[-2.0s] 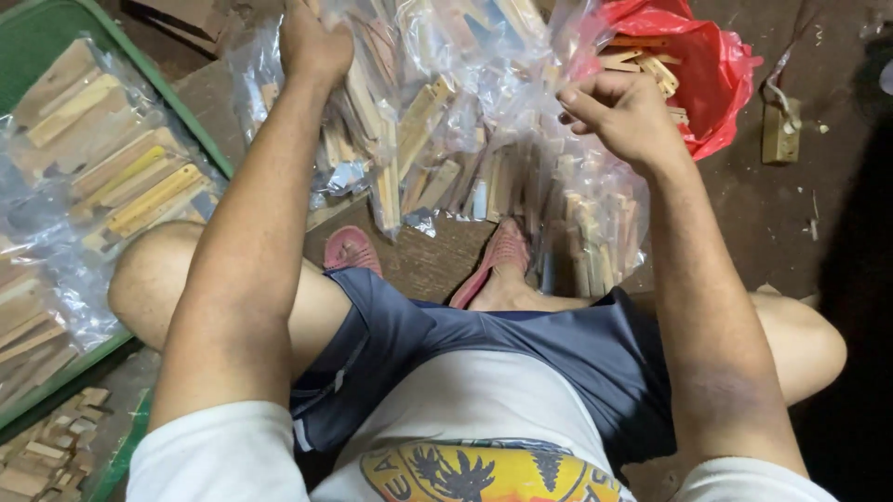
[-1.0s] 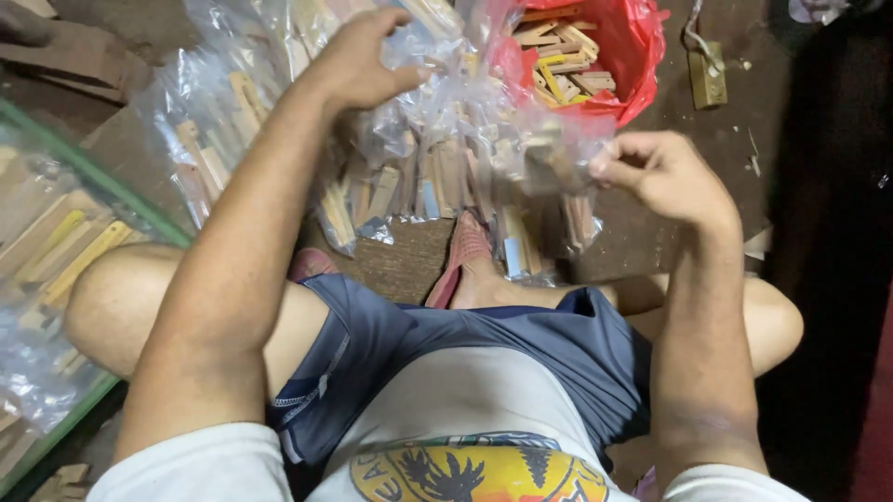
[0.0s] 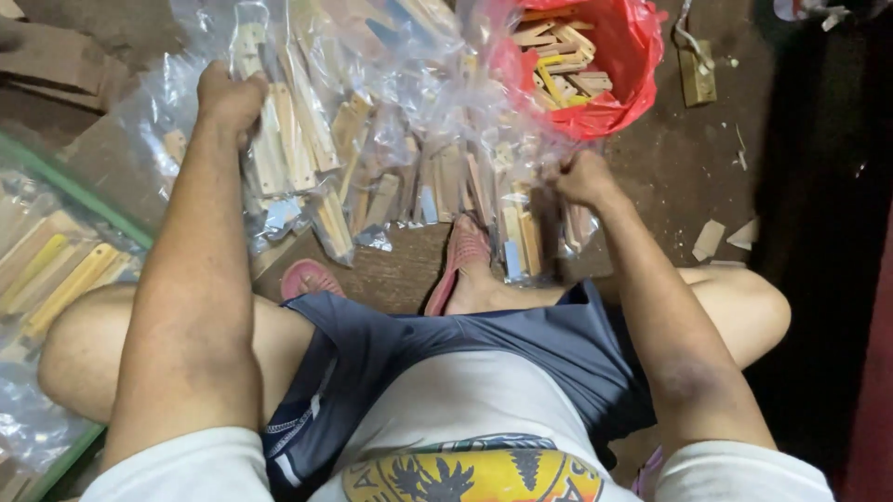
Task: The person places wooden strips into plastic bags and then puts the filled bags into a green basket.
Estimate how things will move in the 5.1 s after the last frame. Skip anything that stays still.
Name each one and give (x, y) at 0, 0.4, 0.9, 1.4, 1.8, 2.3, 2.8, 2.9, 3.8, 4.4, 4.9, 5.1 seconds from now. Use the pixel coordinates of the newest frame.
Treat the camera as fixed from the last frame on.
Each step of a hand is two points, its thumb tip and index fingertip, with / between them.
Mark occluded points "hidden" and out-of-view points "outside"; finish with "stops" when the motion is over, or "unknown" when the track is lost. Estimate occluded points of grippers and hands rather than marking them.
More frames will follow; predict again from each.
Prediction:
clear bag of wooden strips: (558, 209) (559, 227) (477, 149) (209, 123) (210, 154) (247, 133) (209, 152) stops
clear bag of wooden strips: hidden hidden hidden hidden hidden (518, 214) (520, 209) (518, 209) (286, 186) (99, 132) (150, 116) (159, 102)
clear bag of wooden strips: hidden hidden hidden hidden hidden hidden hidden hidden hidden (521, 219) (563, 205) (575, 204)
left hand: (253, 78)/(239, 73) (261, 72)/(228, 77) (433, 208)/(453, 122) (170, 89)/(168, 49) (201, 115)/(209, 97) (218, 104)/(217, 58) (298, 62)/(294, 18) (312, 64)/(309, 21) (293, 136)/(271, 86) (146, 109)/(160, 52) (213, 92)/(180, 44) (213, 79)/(183, 28)
right hand: (553, 175)/(566, 187) (539, 198)/(548, 171) (539, 153)/(559, 165) outside (451, 123)/(451, 111) (506, 185)/(521, 174) (502, 160)/(520, 159) (504, 162)/(512, 165) (268, 123)/(279, 128) (378, 187)/(375, 186) (593, 155)/(593, 163) (581, 176)/(616, 153)

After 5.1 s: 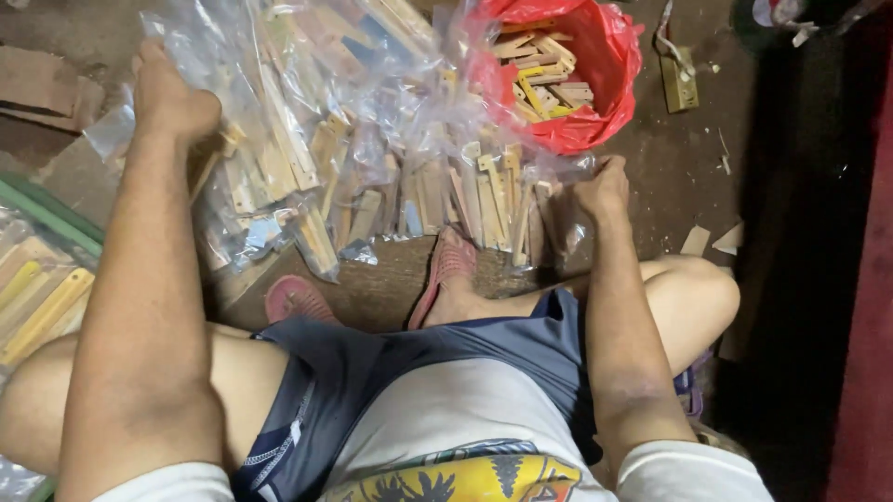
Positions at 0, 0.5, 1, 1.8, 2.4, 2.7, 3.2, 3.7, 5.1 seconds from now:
clear bag of wooden strips: (139, 123) (134, 141) stops
clear bag of wooden strips: (565, 216) (538, 199) (110, 222) (129, 176) (113, 205) stops
clear bag of wooden strips: hidden hidden hidden (544, 226) (535, 223) (480, 169) (189, 189) (205, 220) (189, 227)
left hand: (197, 99)/(164, 48) (422, 180)/(412, 102) (173, 99)/(187, 79) (182, 159)/(190, 149) (246, 94)/(246, 60) (471, 223)/(443, 105) (195, 115)/(218, 106) (206, 171)/(209, 170) (439, 184)/(421, 106)
right hand: (570, 187)/(604, 164) (587, 176)/(589, 186) (192, 81)/(206, 98) (558, 184)/(563, 190) (555, 190)/(557, 195) (525, 175)/(526, 179) (203, 149)/(212, 138) (227, 218)/(225, 220) (553, 165)/(558, 164)

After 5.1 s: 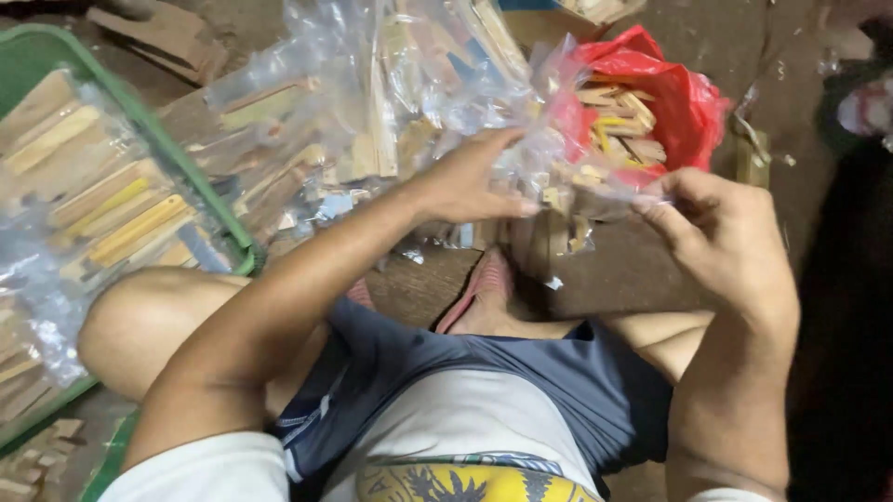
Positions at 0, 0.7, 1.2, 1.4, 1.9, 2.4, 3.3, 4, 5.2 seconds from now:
clear bag of wooden strips: (579, 188) (225, 84) (204, 118) (195, 115) (203, 101) (200, 120) stops
clear bag of wooden strips: hidden hidden hidden (548, 210) (557, 231) (548, 208) (382, 217) (382, 243) (382, 243)
clear bag of wooden strips: hidden hidden hidden hidden (527, 219) (527, 219) (557, 215) (589, 185) (295, 130)
clear bag of wooden strips: hidden hidden hidden hidden hidden hidden (523, 216) (523, 216) (561, 204)
left hand: (522, 204)/(521, 130) (225, 54)/(235, 41) (261, 120)/(282, 86) (252, 110)/(251, 64) (262, 92)/(255, 53) (437, 156)/(436, 88) (396, 192)/(391, 178) (440, 154)/(428, 112) (293, 97)/(281, 84)
right hand: (642, 210)/(647, 211) (250, 64)/(253, 76) (324, 153)/(324, 162) (456, 182)/(451, 186) (570, 197)/(578, 198) (600, 210)/(601, 209) (552, 210)/(573, 199) (583, 203)/(586, 184) (572, 206)/(578, 207)

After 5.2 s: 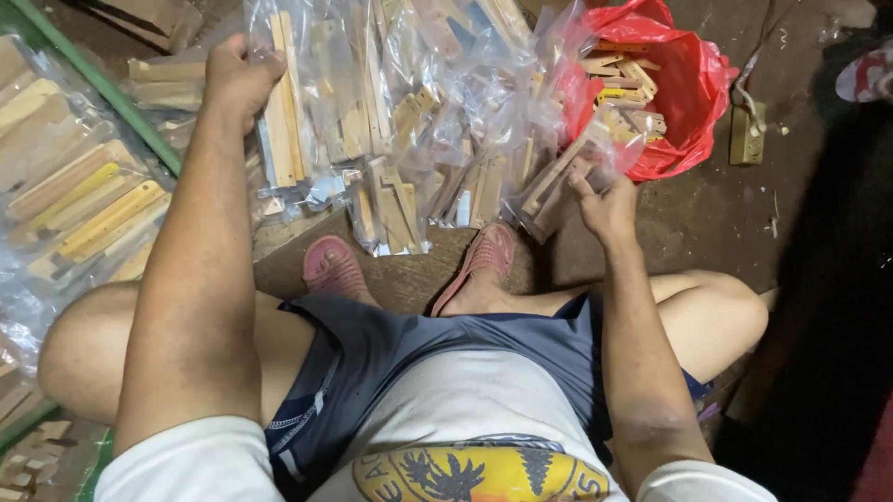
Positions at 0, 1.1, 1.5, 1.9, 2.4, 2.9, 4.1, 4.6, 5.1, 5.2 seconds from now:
clear bag of wooden strips: (283, 100) (272, 116) stops
clear bag of wooden strips: (565, 179) (365, 124) (357, 127) (386, 134) (381, 135) (381, 93) (445, 67) (403, 105) (461, 70) (474, 67)
left hand: (279, 63)/(266, 48) (348, 70)/(353, 70) (371, 24)/(338, 69) (394, 33)/(393, 68) (367, 65)/(381, 69) (366, 26)/(382, 31) outside (375, 25)/(339, 8) outside/(443, 1) outside/(462, 1)
right hand: (576, 180)/(583, 182) (380, 137)/(390, 122) (575, 140)/(558, 117) (414, 67)/(434, 78) (393, 62)/(395, 74) (387, 23)/(389, 32) (494, 69)/(504, 56) (430, 94)/(454, 79) (497, 37)/(512, 2) (532, 29)/(527, 25)

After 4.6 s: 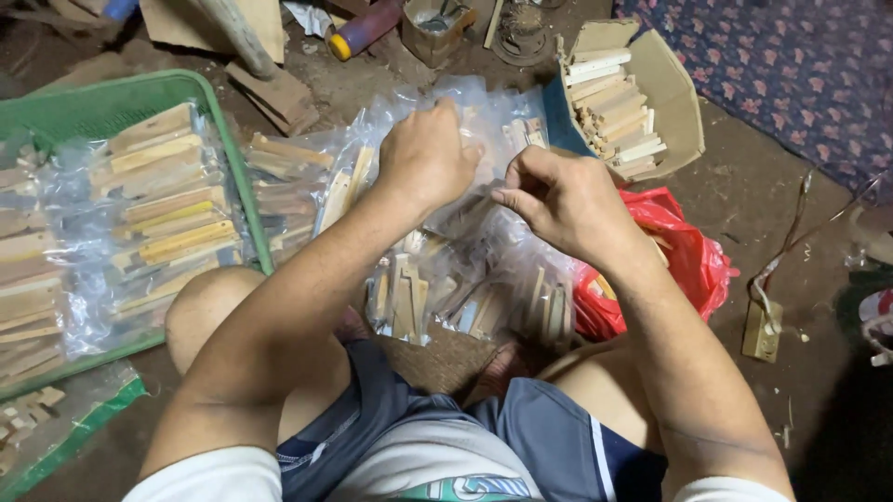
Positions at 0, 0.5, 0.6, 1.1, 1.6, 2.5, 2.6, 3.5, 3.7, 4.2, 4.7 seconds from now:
clear bag of wooden strips: (474, 202) (524, 187) (534, 188) (550, 188) (534, 172) (555, 176) (553, 178) (547, 178) (531, 188) (519, 181) (548, 203)
yellowish wooden strip: hidden hidden hidden hidden hidden hidden hidden (682, 186) (707, 147) hidden hidden
left hand: (466, 143)/(442, 127) (521, 133)/(520, 138) (529, 135)/(535, 141) (537, 137)/(542, 135) (530, 127)/(525, 136) (550, 126)/(545, 134) (548, 129)/(544, 136) (544, 130)/(542, 139) (541, 130)/(536, 141) (529, 123)/(519, 139) (558, 144)/(555, 154)
right hand: (499, 199)/(521, 193) (557, 170)/(573, 149) (585, 170)/(582, 167) (614, 150)/(610, 139) (668, 188)/(669, 203) (616, 298)/(628, 294) (616, 301)/(624, 295) (742, 188)/(742, 193) (805, 153)/(817, 143) (537, 183)/(531, 153) (686, 191)/(685, 195)

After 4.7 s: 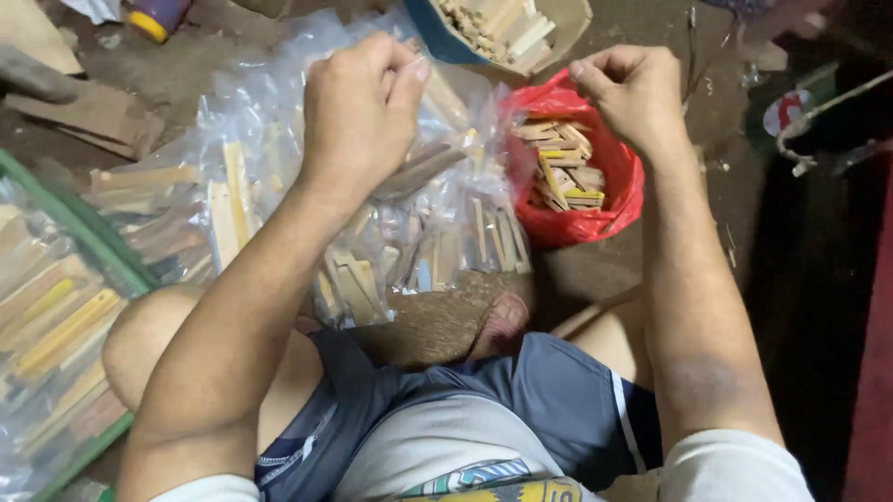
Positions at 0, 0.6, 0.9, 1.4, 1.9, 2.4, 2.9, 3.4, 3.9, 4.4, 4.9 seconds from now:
clear bag of wooden strips: (426, 146) (454, 127) (450, 129) (447, 132) (438, 126) (390, 143) (381, 139) (389, 125) (377, 66) (387, 53) (401, 48)
pale wooden strip: hidden hidden hidden hidden (561, 146) (470, 59) (404, 84) hidden hidden hidden hidden
left hand: (409, 70)/(410, 84) (436, 62)/(433, 73) (428, 65)/(426, 76) (429, 64)/(428, 75) (419, 55)/(418, 68) (370, 57)/(373, 74) (355, 51)/(354, 69) (367, 27)/(367, 43) outside outside/(350, 5) outside
right hand: (577, 71)/(578, 75) (560, 205)/(566, 199) (557, 208)/(565, 202) (549, 213)/(560, 206) (596, 143)/(598, 151) (565, 43)/(584, 16) (465, 66)/(471, 40) (439, 48)/(446, 64) outside outside (483, 38)/(477, 24)

